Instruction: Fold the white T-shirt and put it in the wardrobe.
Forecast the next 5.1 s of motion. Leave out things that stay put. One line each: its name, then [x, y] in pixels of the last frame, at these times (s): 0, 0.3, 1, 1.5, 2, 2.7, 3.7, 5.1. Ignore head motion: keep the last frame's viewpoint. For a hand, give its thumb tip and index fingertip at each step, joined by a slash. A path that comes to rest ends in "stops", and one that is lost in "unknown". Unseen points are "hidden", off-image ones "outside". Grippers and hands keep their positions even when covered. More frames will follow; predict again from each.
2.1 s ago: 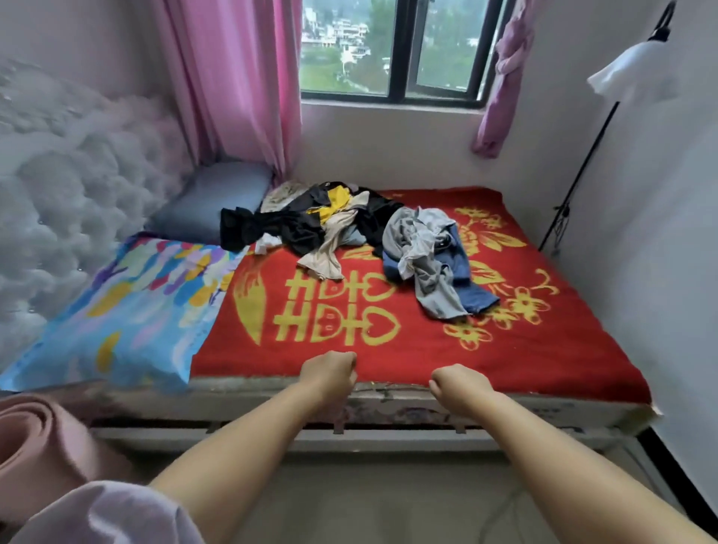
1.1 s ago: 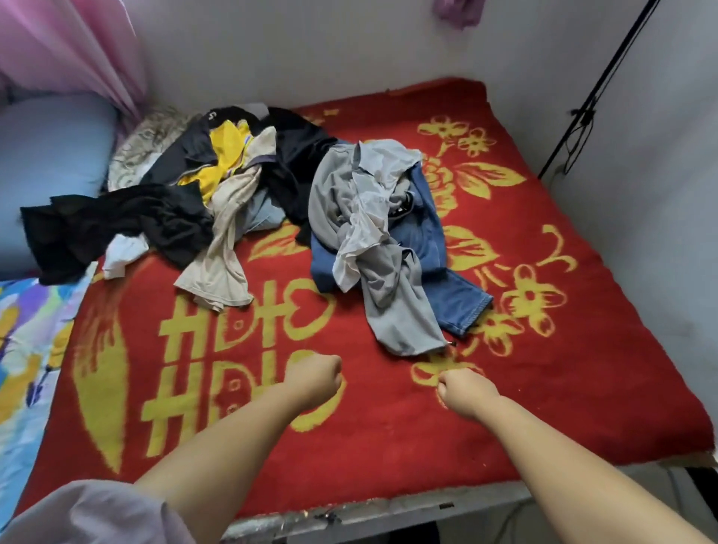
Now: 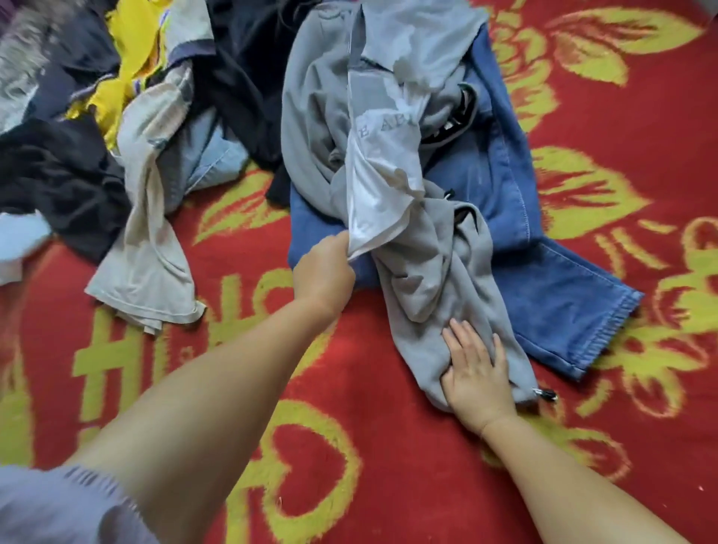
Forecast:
white printed T-shirt: [389, 129] [379, 112] hidden hidden hidden hidden hidden hidden
left hand: [332, 264]/[346, 252] [264, 292]/[283, 303] unknown
right hand: [452, 366]/[449, 333] [443, 328]/[456, 271] unknown

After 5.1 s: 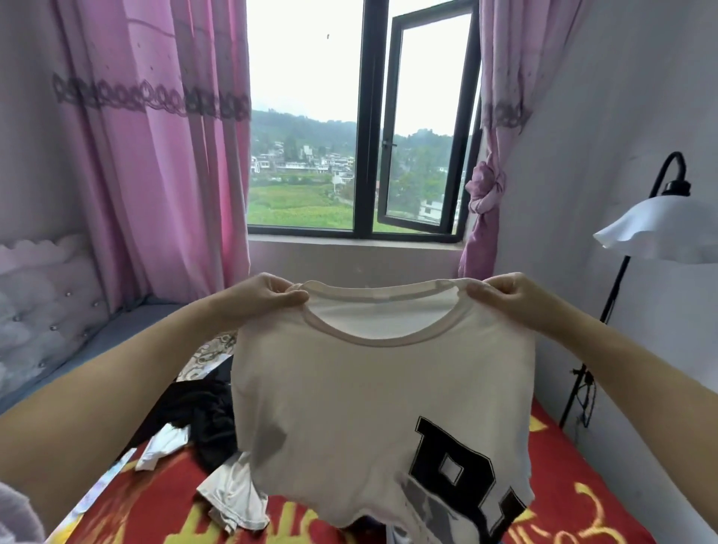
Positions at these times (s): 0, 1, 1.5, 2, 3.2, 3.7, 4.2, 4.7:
white printed T-shirt: [381, 415] [369, 434] [330, 418] [286, 417] outside outside outside outside
left hand: [312, 296]/[296, 313] [372, 332]/[379, 297] [366, 288]/[361, 289] [269, 266]/[264, 269] outside outside outside outside
right hand: [466, 282]/[479, 311] [397, 307]/[368, 308] [369, 402]/[356, 394] [372, 424]/[362, 425] outside outside outside outside

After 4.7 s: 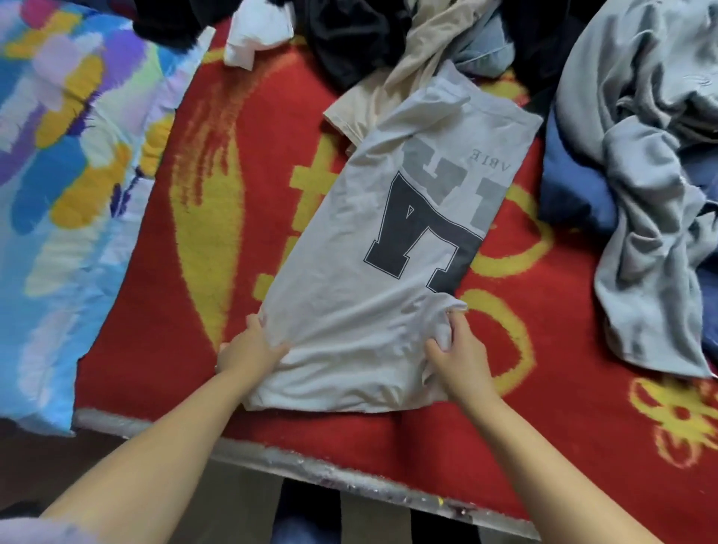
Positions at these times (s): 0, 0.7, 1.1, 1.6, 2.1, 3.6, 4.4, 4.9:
white printed T-shirt: [387, 247] [383, 238] [419, 199] [422, 210] [401, 313] [400, 293] [395, 265] [394, 261]
left hand: [286, 344]/[258, 324] [258, 324]/[269, 328] [329, 212]/[330, 201] [329, 278]/[350, 270] [385, 256]/[388, 223] [320, 327]/[348, 317] [308, 303]/[312, 323] [343, 337]/[367, 288]
right hand: [428, 340]/[432, 327] [375, 378]/[359, 366] [442, 288]/[469, 266] [431, 317]/[401, 291] [426, 286]/[418, 269] [443, 391]/[421, 364] [474, 287]/[466, 298] [443, 334]/[419, 290]

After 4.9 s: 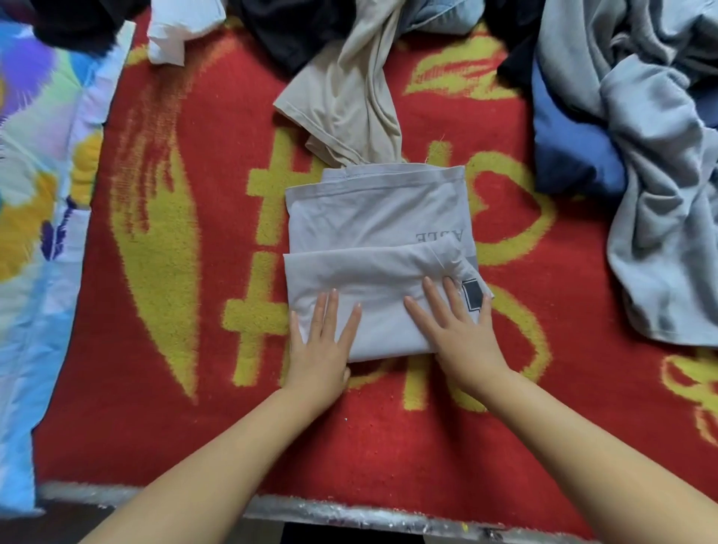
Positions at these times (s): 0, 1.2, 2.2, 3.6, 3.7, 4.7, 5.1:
white printed T-shirt: [379, 264] [385, 248] outside hidden hidden outside outside
left hand: [334, 356]/[352, 299] [304, 230]/[277, 211] [185, 108]/[269, 36] unknown
right hand: [445, 338]/[411, 292] [466, 221]/[495, 192] [475, 95]/outside unknown

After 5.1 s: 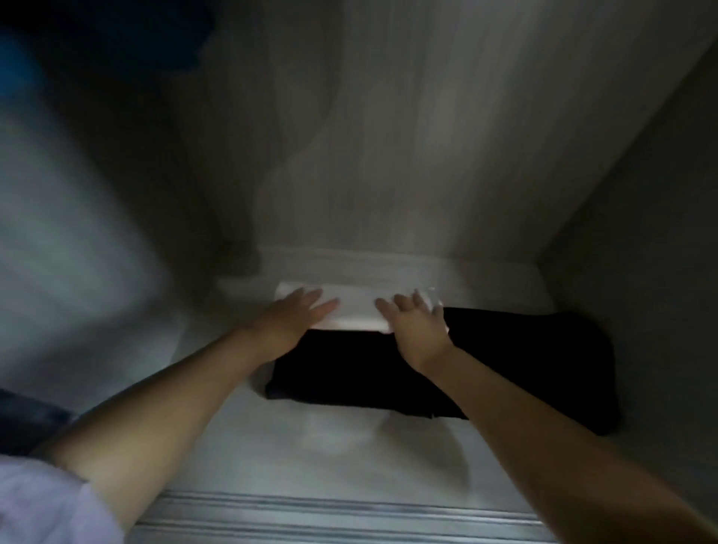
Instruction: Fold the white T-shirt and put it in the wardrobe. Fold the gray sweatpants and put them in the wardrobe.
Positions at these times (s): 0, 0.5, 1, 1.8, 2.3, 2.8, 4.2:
white printed T-shirt: [357, 307] [351, 341] [413, 214] hidden hidden hidden hidden
left hand: [301, 316]/[335, 298] [310, 375]/[345, 342] [646, 237]/[617, 170] unknown
right hand: [400, 335]/[379, 301] [385, 374]/[378, 347] [690, 243]/[658, 236] unknown

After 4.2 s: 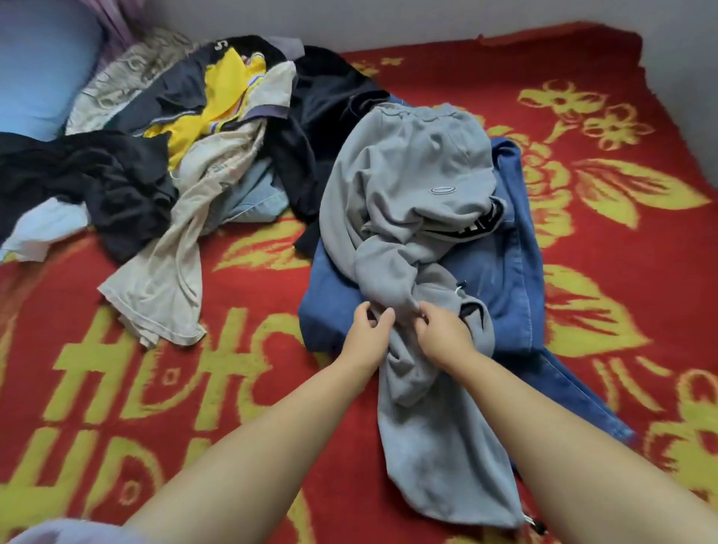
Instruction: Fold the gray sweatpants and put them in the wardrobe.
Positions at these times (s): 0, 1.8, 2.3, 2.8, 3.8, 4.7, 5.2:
gray sweatpants: [413, 275] hidden hidden hidden hidden [165, 506] [186, 506]

